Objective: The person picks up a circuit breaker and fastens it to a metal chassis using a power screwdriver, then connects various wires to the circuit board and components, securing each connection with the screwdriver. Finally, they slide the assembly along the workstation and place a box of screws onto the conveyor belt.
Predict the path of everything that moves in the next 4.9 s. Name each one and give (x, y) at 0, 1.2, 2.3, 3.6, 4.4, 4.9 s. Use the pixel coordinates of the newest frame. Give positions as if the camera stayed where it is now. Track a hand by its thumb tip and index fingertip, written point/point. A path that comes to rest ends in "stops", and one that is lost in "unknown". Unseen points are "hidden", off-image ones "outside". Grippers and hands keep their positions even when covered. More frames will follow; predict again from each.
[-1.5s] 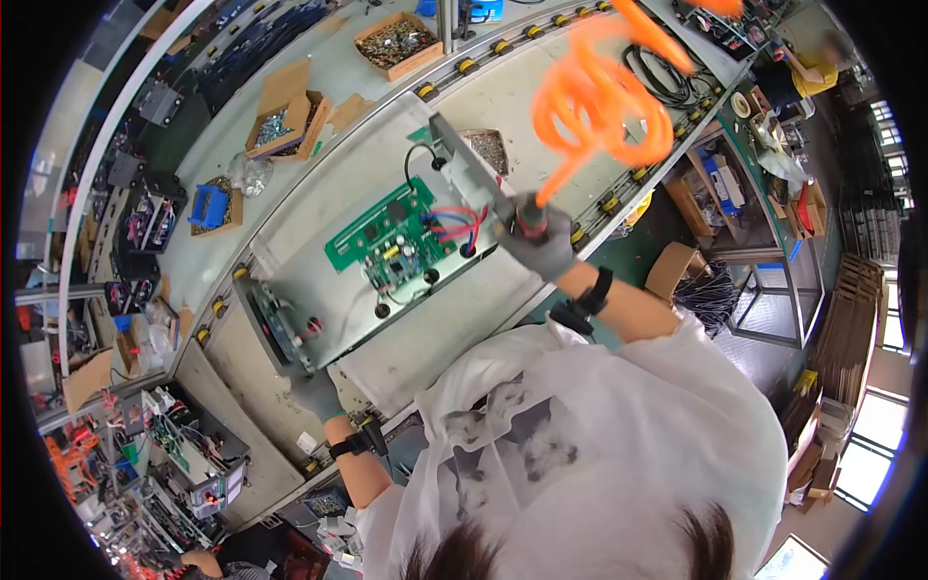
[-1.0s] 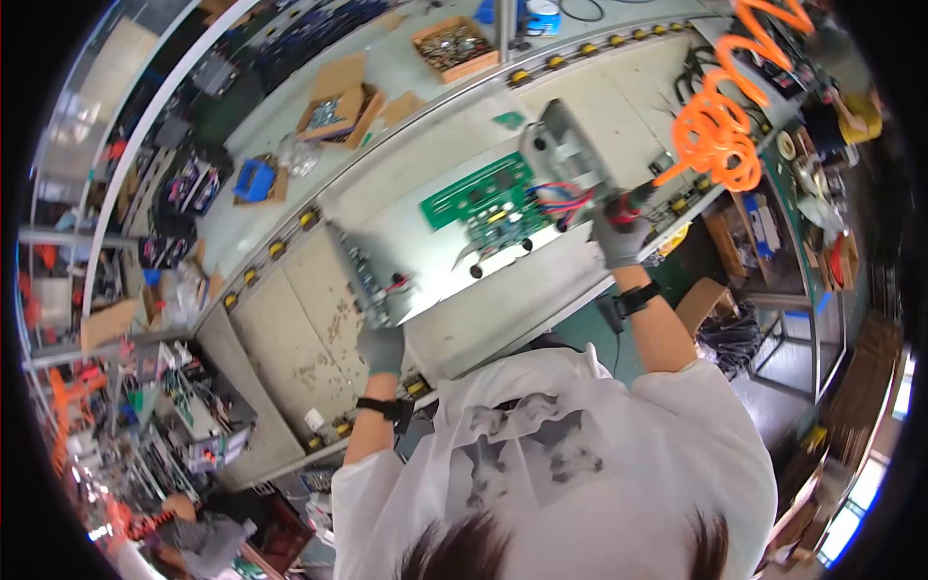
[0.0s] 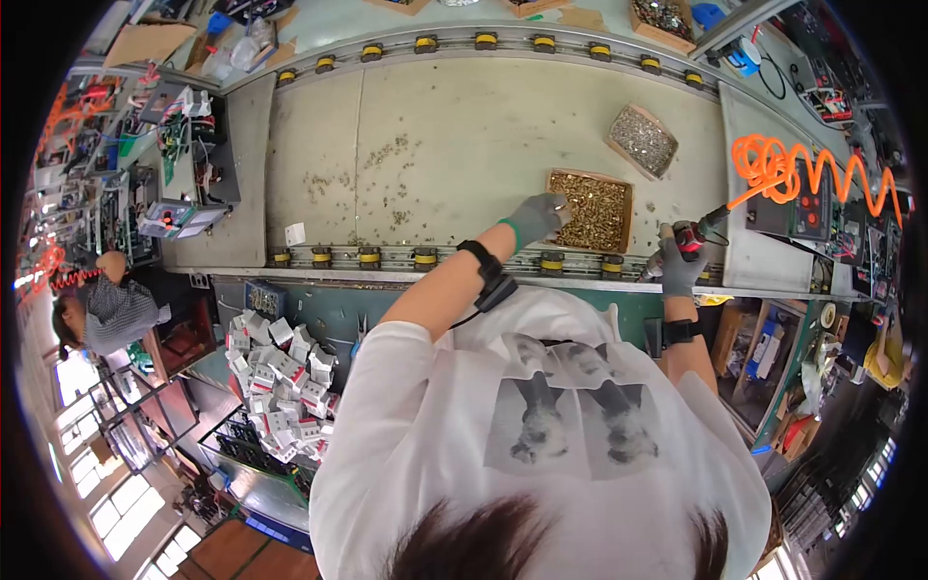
red and silver power screwdriver: (684, 241) (577, 173) (630, 213) (755, 230) (716, 317) (703, 333)
metal chassis with circuit board and long red and blue wires: (186, 162) (186, 162) (404, 88) (662, 125) (652, 181) (657, 182)
gray pallet board: (242, 203) (209, 203) (397, 172) (529, 168) stops
white circuit breaker: hidden (204, 100) (204, 100) (204, 100) (576, 197) (650, 197)
left hand: (565, 218)/(565, 210) (273, 224)/(258, 227) (473, 272)/(489, 258) (553, 178)/(522, 153) (568, 224)/(580, 176) (659, 238)/(660, 173)
right hand: (666, 229)/(677, 229) (553, 167)/(565, 167) (602, 208)/(611, 202) (742, 214)/(749, 221) (717, 293)/(723, 289) (703, 316)/(713, 309)

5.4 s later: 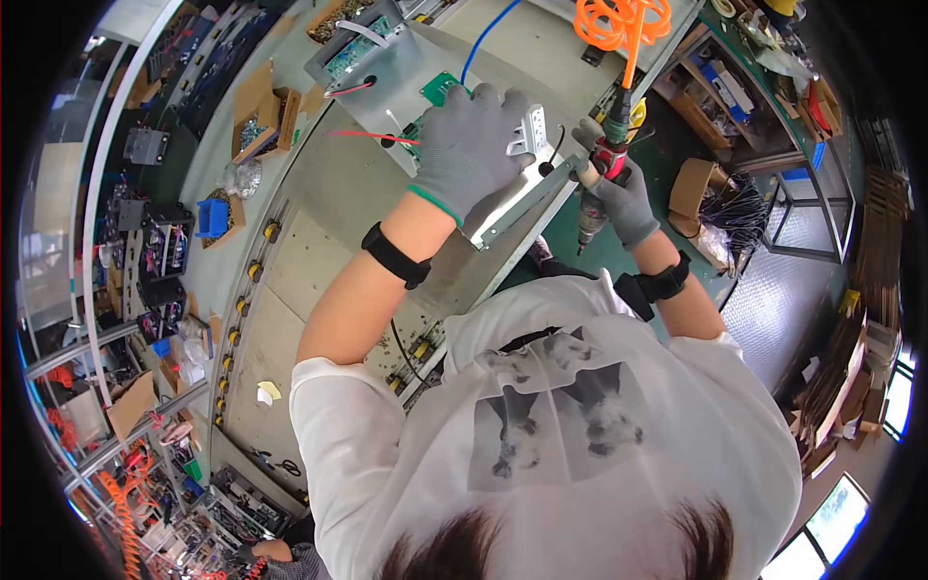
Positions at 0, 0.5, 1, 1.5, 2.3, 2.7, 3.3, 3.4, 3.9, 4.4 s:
red and silver power screwdriver: (603, 174) (598, 177) (592, 170) (590, 171) (593, 174) (586, 188) (585, 190) (588, 184) (603, 140) (520, 198)
white circuit breaker: (525, 136) (505, 171) (491, 174) (484, 174) (502, 184) (512, 189) (524, 197) (526, 185) (535, 127) (535, 127)
left hand: (509, 150)/(505, 97) (499, 193)/(512, 146) (519, 193)/(516, 148) (495, 206)/(523, 155) (511, 217)/(521, 164) (499, 215)/(519, 165) (508, 229)/(505, 188) (515, 217)/(512, 183) (414, 243)/(373, 211) (455, 277)/(412, 221)
right hand: (579, 178)/(582, 155) (574, 178)/(582, 149) (571, 175)/(578, 157) (568, 173)/(573, 157) (569, 172)/(577, 152) (555, 214)/(568, 172) (557, 202)/(573, 181) (561, 193)/(576, 175) (587, 130)/(591, 114) (568, 144)/(514, 105)

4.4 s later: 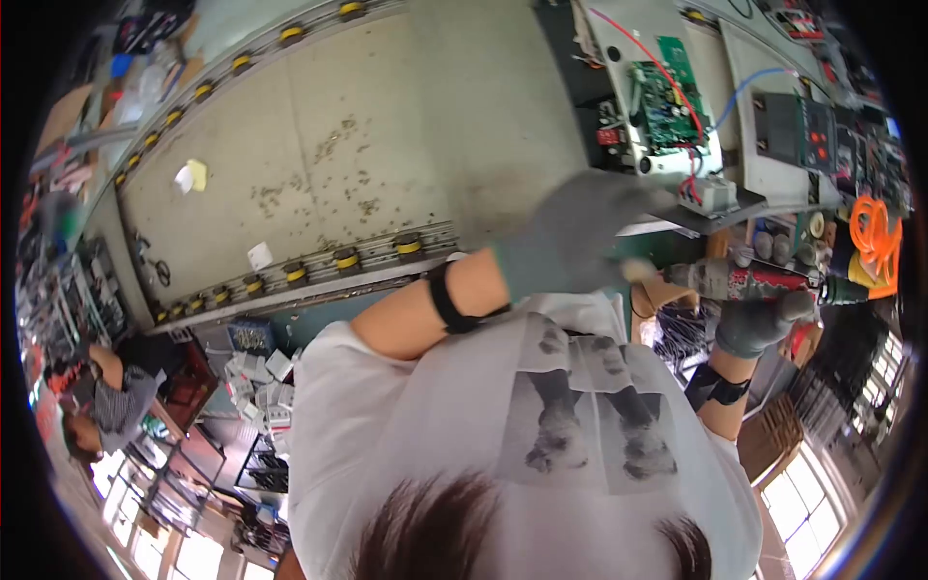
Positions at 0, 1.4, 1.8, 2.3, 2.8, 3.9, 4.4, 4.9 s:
red and silver power screwdriver: (740, 281) (511, 218) (499, 221) (519, 230) (644, 323) (666, 365) (668, 360) (675, 354)
left hand: (645, 277)/(665, 200) (356, 196)/(348, 185) (347, 198)/(340, 188) (283, 192)/(281, 181) (536, 203)/(537, 175) (684, 299)/(686, 273) (683, 287)/(689, 274) (550, 167)/(551, 165)
right hand: (810, 316)/(802, 249) (516, 241)/(540, 237) (511, 245)/(534, 244) (526, 262)/(546, 260) (637, 374)/(648, 345) (661, 403)/(657, 374) (662, 395)/(653, 372) (664, 386)/(654, 373)

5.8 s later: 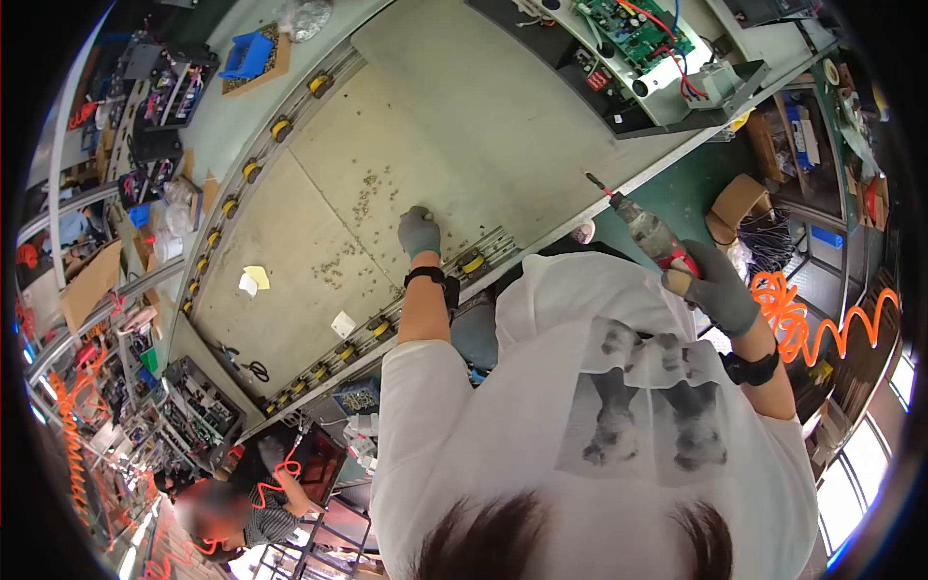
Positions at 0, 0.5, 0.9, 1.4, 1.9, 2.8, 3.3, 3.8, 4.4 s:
red and silver power screwdriver: (655, 239) (704, 262) (735, 266) (763, 240) (730, 192) (729, 183) (746, 187) (739, 171) (746, 181)
left hand: (427, 217)/(422, 211) (637, 172)/(639, 177) (713, 190)/(711, 188) (738, 119)/(722, 64) (700, 111)/(689, 88) (706, 113)/(696, 96) (698, 107)/(691, 89) (689, 102)/(689, 83) (733, 103)/(725, 71)
right hand: (667, 277)/(674, 269) (712, 309)/(719, 279) (736, 307)/(740, 286) (765, 269)/(755, 261) (729, 218)/(718, 217) (729, 206)/(716, 193) (743, 211)/(734, 205) (739, 195)/(727, 188) (744, 209)/(742, 193)

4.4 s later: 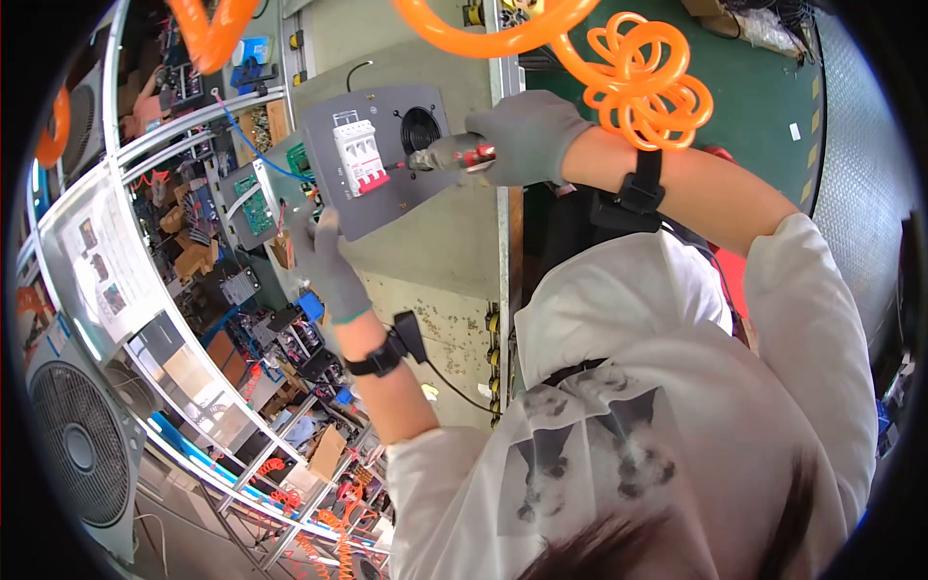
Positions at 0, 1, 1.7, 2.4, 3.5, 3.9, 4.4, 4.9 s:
red and silver power screwdriver: (457, 154) (499, 236) (480, 232) (424, 178) (414, 176) (596, 92) (533, 1) (522, 15)
white circuit breaker: (360, 157) (360, 157) (360, 157) (357, 154) (356, 151) (357, 151) (361, 220) (361, 220)
left hand: (329, 217)/(309, 204) (368, 241)/(400, 231) (371, 243)/(392, 231) (353, 186)/(337, 198) (353, 186)/(339, 198) (346, 180)/(340, 196) (345, 184)/(329, 194) (347, 180)/(333, 189)
right hand: (487, 176)/(492, 142) (535, 283)/(535, 222) (510, 277)/(516, 223) (449, 219)/(467, 162) (444, 221)/(459, 161) (630, 124)/(628, 77) (550, 22)/(542, 8) (539, 28)/(536, 12)

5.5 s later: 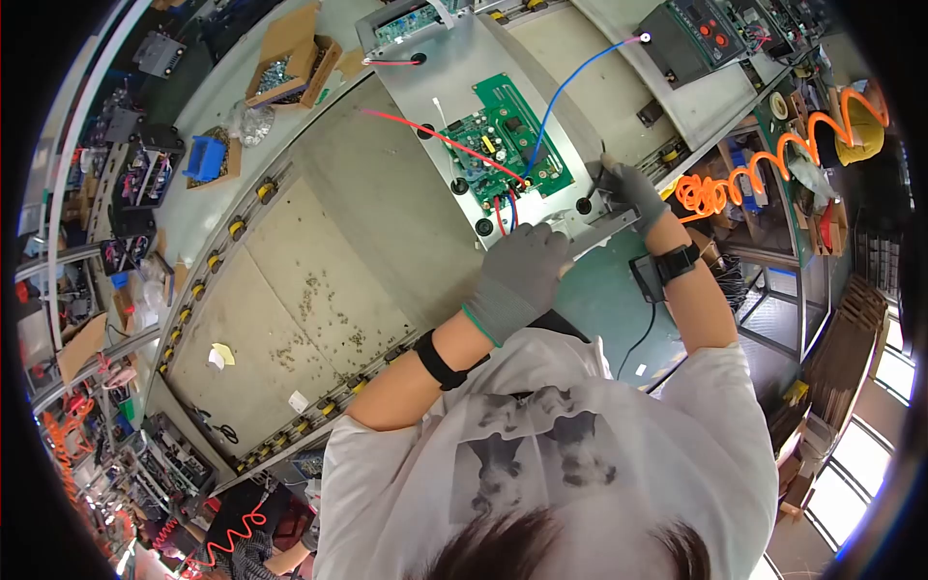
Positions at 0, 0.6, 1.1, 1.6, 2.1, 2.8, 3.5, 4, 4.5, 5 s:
black wire with white connector: (599, 171) (566, 196) (562, 182) (551, 179) (551, 177) (542, 181) (549, 170) (555, 170) (562, 171) (555, 178)
thin twisted black wire: hidden hidden hidden hidden hidden (470, 248) (464, 238) (416, 232) (438, 224) (463, 210)
left hand: (559, 265)/(552, 252) (547, 197)/(544, 176) (446, 208)/(440, 195) (437, 231)/(434, 221) (435, 233)/(434, 223) (455, 240)/(453, 229) (459, 236)/(460, 233) (364, 246)/(367, 243) (410, 198)/(402, 185) (457, 197)/(458, 186)
right hand: (608, 151)/(588, 168) (572, 193)/(565, 183) (570, 166)/(573, 164) (567, 171)/(574, 165) (561, 172)/(573, 162) (553, 175)/(562, 171) (554, 176)/(573, 167) (559, 172)/(565, 159) (556, 185)/(569, 167) (569, 201)/(573, 189)

